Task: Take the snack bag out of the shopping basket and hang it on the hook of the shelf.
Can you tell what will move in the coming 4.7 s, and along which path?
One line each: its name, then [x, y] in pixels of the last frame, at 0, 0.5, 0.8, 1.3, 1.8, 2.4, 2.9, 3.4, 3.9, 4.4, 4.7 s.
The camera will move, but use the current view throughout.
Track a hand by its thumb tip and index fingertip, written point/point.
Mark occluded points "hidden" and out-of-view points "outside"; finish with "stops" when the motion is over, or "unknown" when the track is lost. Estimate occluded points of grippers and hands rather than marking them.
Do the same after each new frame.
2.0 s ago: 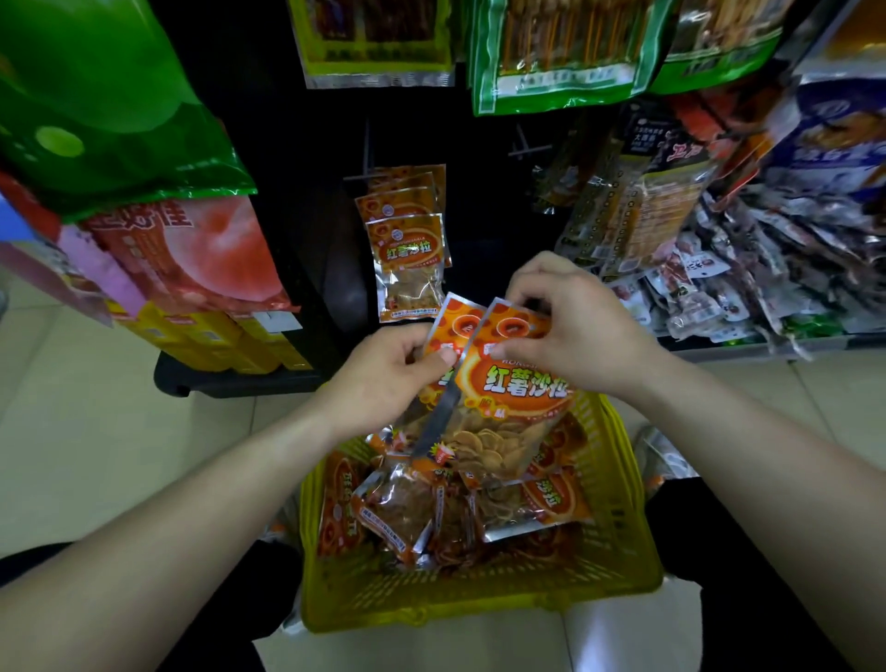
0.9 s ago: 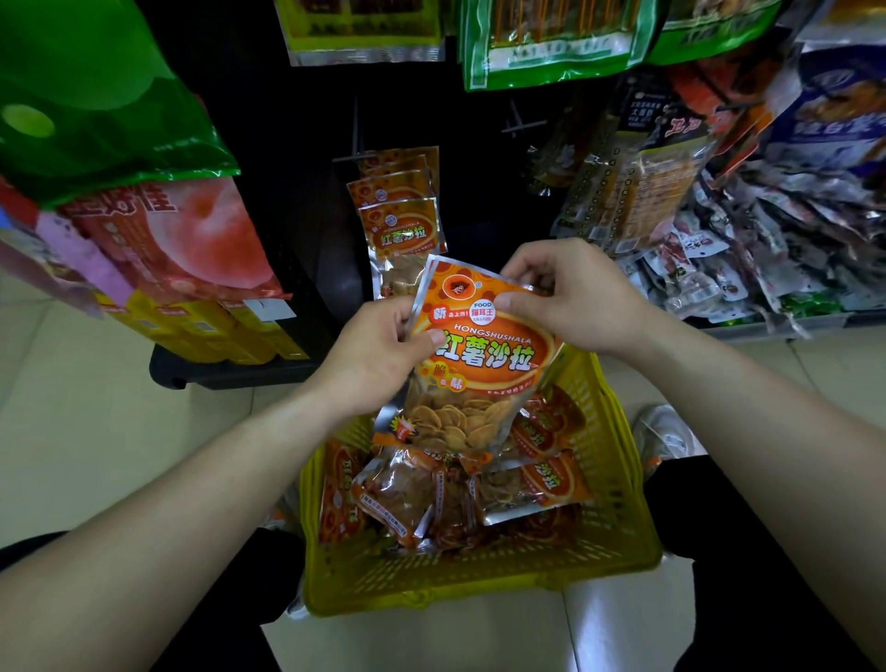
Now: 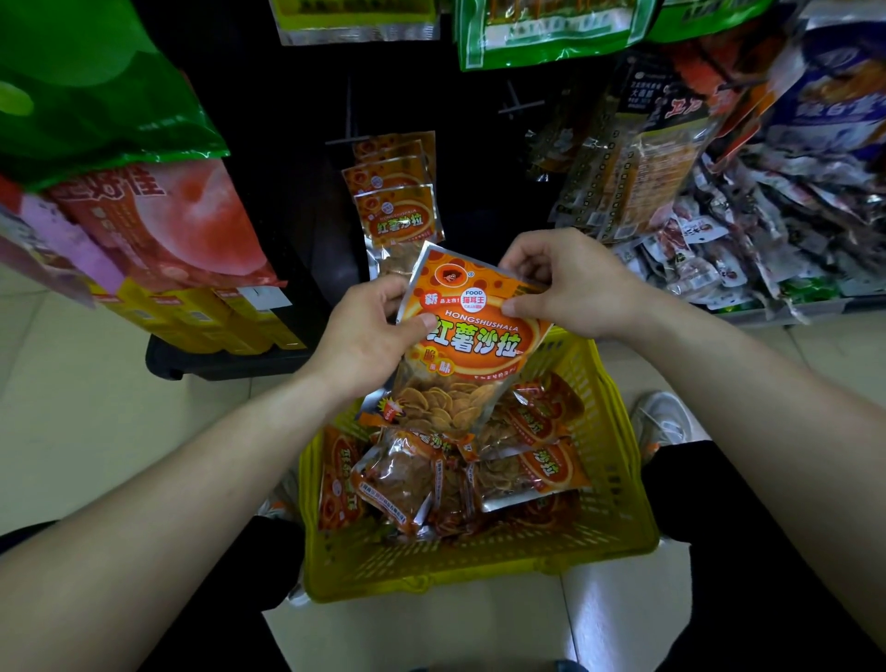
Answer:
orange snack bag: [460, 346] [456, 345] [447, 321] [432, 262] [392, 256] [393, 216] [391, 225] [393, 235] stops
orange snack bag: [515, 427] [515, 427] [515, 427] [515, 427] [515, 427] [515, 427] [515, 427] [515, 427] [496, 425] [498, 441] [485, 447]
left hand: [435, 313]/[436, 291] [430, 314]/[430, 294] [391, 311]/[389, 298] [394, 324]/[392, 309] [425, 310]/[417, 269] [418, 271]/[408, 231] [415, 282]/[404, 244] [415, 346]/[408, 316] [460, 434]/[446, 392] [474, 470]/[478, 432] [481, 471]/[477, 467]
right hand: [499, 308]/[504, 285] [477, 287]/[490, 289] [457, 271]/[467, 274] [435, 222]/[442, 224] [384, 221]/[387, 223] [457, 219]/[465, 187] [473, 297]/[476, 280] [513, 350]/[513, 327] [526, 432]/[522, 390] [527, 448]/[516, 423] [515, 459]/[516, 422]

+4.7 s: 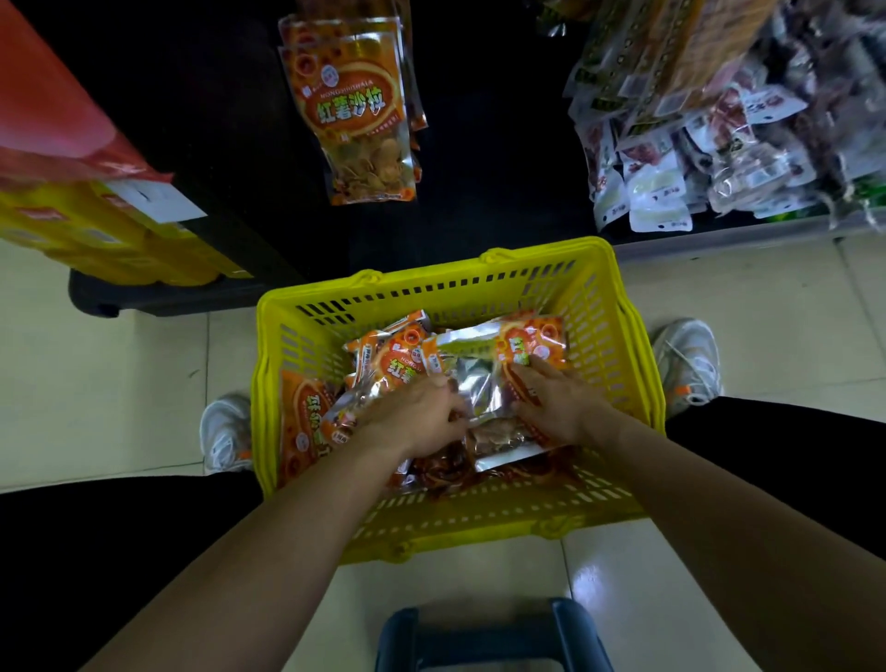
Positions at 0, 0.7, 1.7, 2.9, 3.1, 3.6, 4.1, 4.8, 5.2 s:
orange snack bag: [478, 388] [443, 365] [437, 407] [379, 385] [379, 386] [371, 362] [315, 308] [370, 271] hidden
orange snack bag: [509, 344] [509, 344] [509, 344] [458, 383] [468, 389] [478, 386] [570, 508] [399, 297] [391, 242]
left hand: [472, 420]/[467, 414] [435, 370]/[419, 339] [452, 349]/[428, 323] [357, 328]/[348, 318] [360, 334]/[352, 323] [357, 319]/[351, 309] [257, 257]/[258, 248] [365, 200]/[391, 199] [403, 199]/[399, 187]
right hand: [512, 405]/[514, 361] [492, 361]/[487, 351] [479, 369]/[469, 362] [504, 366]/[525, 311] [526, 362]/[522, 332] [537, 315]/[531, 310] [565, 268]/[554, 289] [484, 187]/[478, 190] [443, 138]/[468, 126]

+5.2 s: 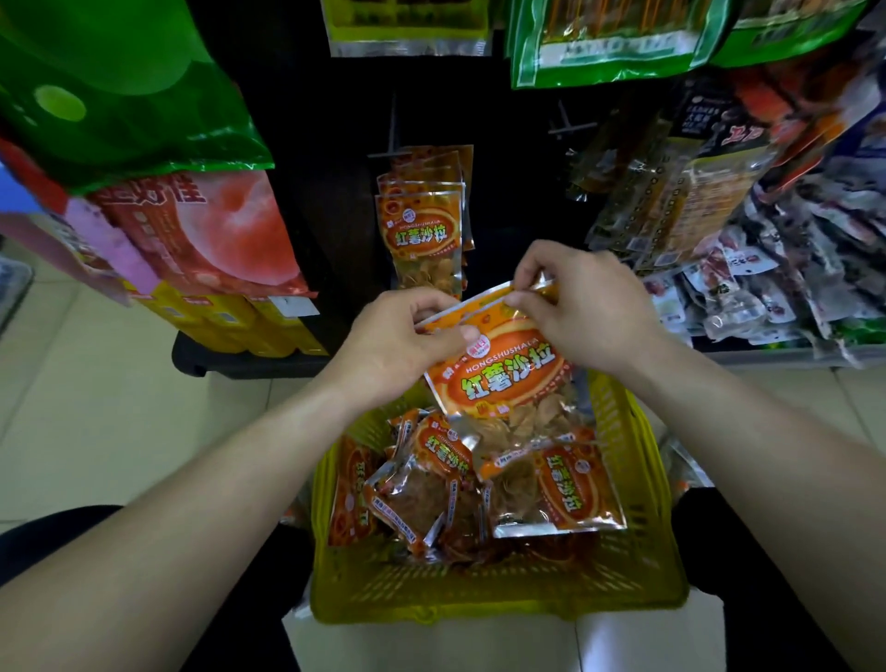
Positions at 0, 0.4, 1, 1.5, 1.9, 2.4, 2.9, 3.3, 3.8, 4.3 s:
orange snack bag: [508, 381] [488, 356] [483, 362] [476, 374] [482, 337] [451, 278] [428, 280] [418, 259] stops
left hand: [477, 327]/[473, 318] [451, 306]/[444, 290] [443, 289]/[447, 278] [460, 314]/[464, 304] [416, 326]/[418, 306] [409, 356]/[407, 332] [435, 332]/[431, 304] [437, 313]/[433, 274] [432, 321]/[424, 280] [438, 424]/[419, 389]
right hand: [506, 292]/[522, 285] [504, 272]/[513, 261] [503, 269]/[531, 291] [478, 322]/[481, 324] [490, 287]/[492, 286] [461, 217]/[462, 210] [428, 241]/[428, 236] [431, 227]/[425, 204] [492, 281]/[493, 248] [545, 436]/[543, 405]

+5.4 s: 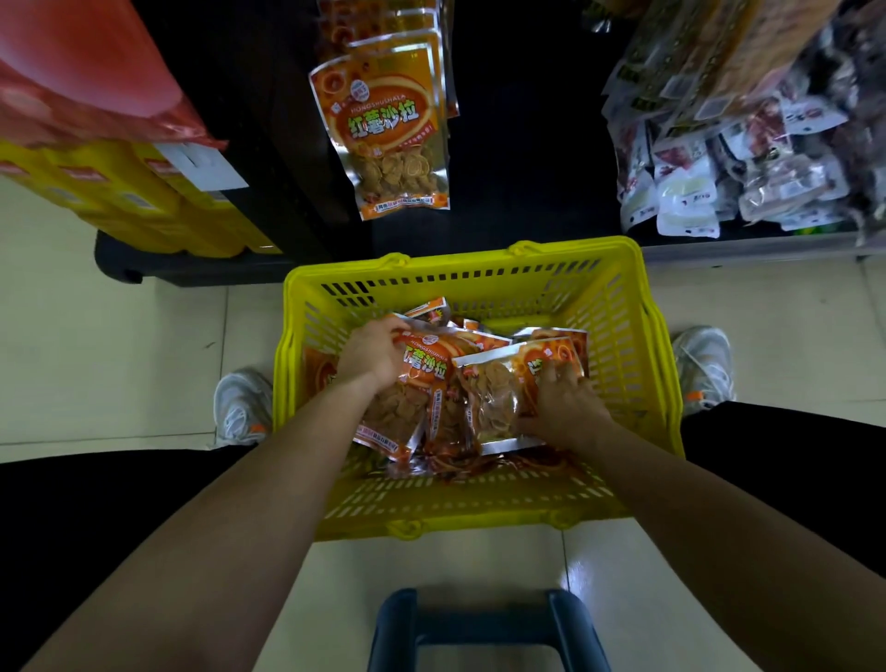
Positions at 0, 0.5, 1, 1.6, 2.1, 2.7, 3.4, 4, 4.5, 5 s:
orange snack bag: [410, 388] [410, 362] [412, 355] [374, 299] [382, 241] [431, 150] hidden hidden hidden hidden
orange snack bag: [515, 395] [465, 420] [462, 424] [492, 305] [534, 312] [541, 213] [504, 217] [484, 201] [478, 197] [471, 197]
left hand: [403, 339]/[410, 325] [389, 319]/[385, 312] [393, 317]/[389, 312] [391, 231]/[387, 230] [377, 168]/[397, 183] [397, 47]/[434, 107] [473, 137]/[466, 84] [440, 122]/[434, 88] [436, 122]/[431, 86] [428, 116]/[428, 85]
right hand: [510, 426]/[553, 361] [484, 420]/[519, 369] [505, 385]/[503, 370] [491, 269]/[485, 273] [556, 157]/[563, 158] [540, 68]/[558, 66] [530, 58]/[593, 65] [565, 52]/[576, 68] [559, 55]/[565, 67] [548, 46]/[557, 73]

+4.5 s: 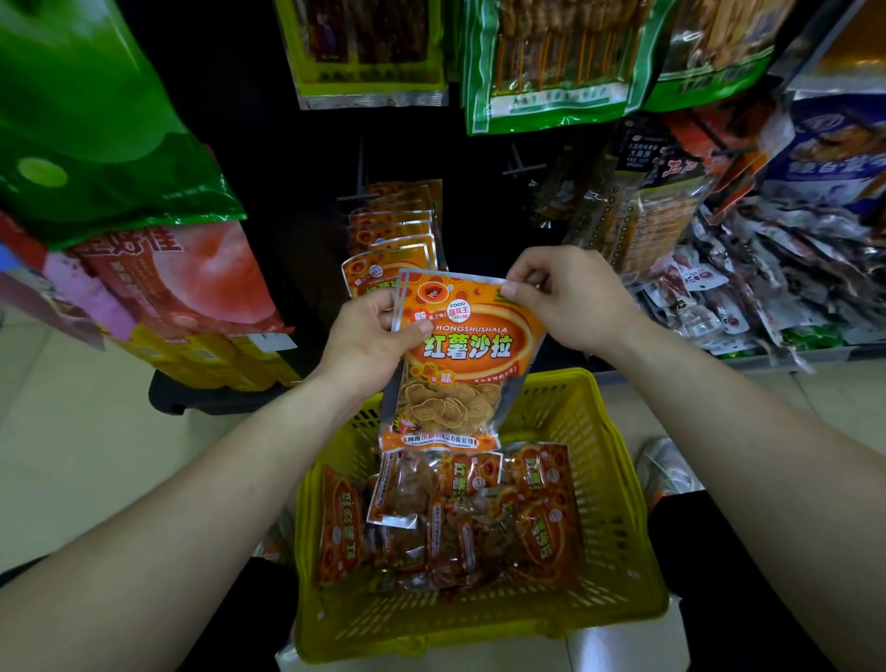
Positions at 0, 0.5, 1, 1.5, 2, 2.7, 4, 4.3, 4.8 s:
orange snack bag: [460, 360] [455, 360] [425, 369] [406, 296] [391, 330] stops
orange snack bag: [432, 485] [432, 485] [432, 485] [432, 485] [432, 485] [432, 485] [448, 475] [449, 449] [454, 452]
left hand: [431, 317]/[427, 298] [426, 314]/[425, 299] [406, 329]/[406, 314] [361, 365]/[349, 343] [408, 367]/[409, 352] [414, 367]/[402, 338] [426, 500]/[422, 467] [426, 457]/[403, 410] [420, 441]/[411, 442]
right hand: [502, 283]/[506, 289] [495, 278]/[503, 288] [445, 322]/[451, 313] [422, 247]/[419, 241] [396, 295]/[393, 290] [415, 303]/[424, 262] [487, 466]/[493, 455] [476, 429]/[474, 425] [499, 426]/[504, 415]

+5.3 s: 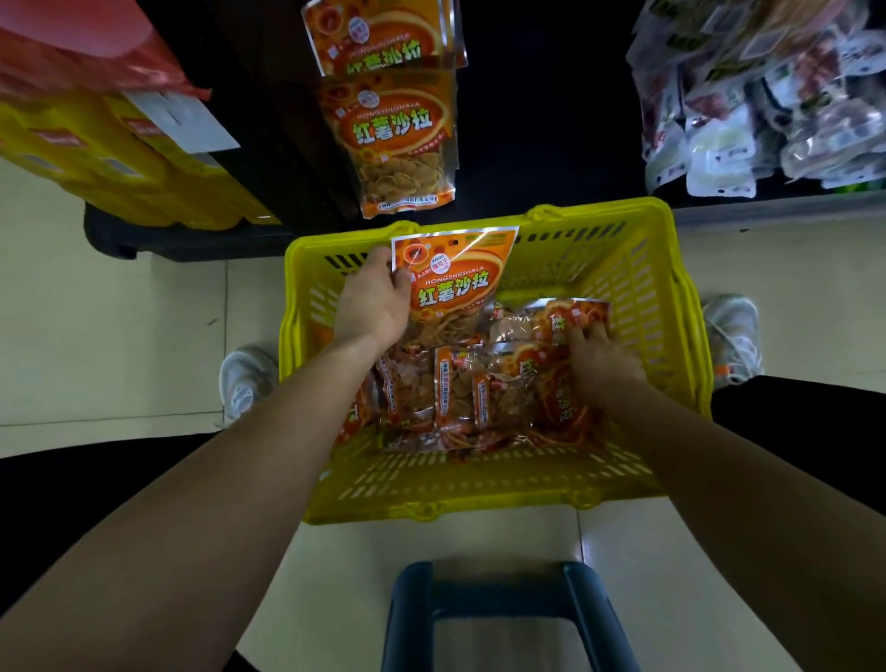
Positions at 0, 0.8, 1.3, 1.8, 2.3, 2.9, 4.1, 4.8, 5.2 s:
orange snack bag: [448, 284] [454, 270] [493, 274] [441, 102] hidden hidden hidden hidden hidden
orange snack bag: [547, 327] [533, 302] [640, 368] [556, 198] [516, 175] [512, 179] [441, 49] [393, 143] [393, 134]
left hand: [405, 262]/[399, 263] [435, 249]/[434, 242] [498, 242]/[529, 246] [484, 124]/[486, 88] [434, 95]/[451, 93] [415, 74]/[447, 97] [310, 236]/[309, 211] [390, 194]/[411, 192] [398, 185]/[418, 184]
right hand: [575, 373]/[575, 328] [545, 268]/[532, 259] [595, 209]/[658, 187] [540, 61]/[577, 66] [562, 46]/[580, 82] [568, 40]/[585, 90] outside [379, 80]/[377, 74] [378, 81]/[376, 68]

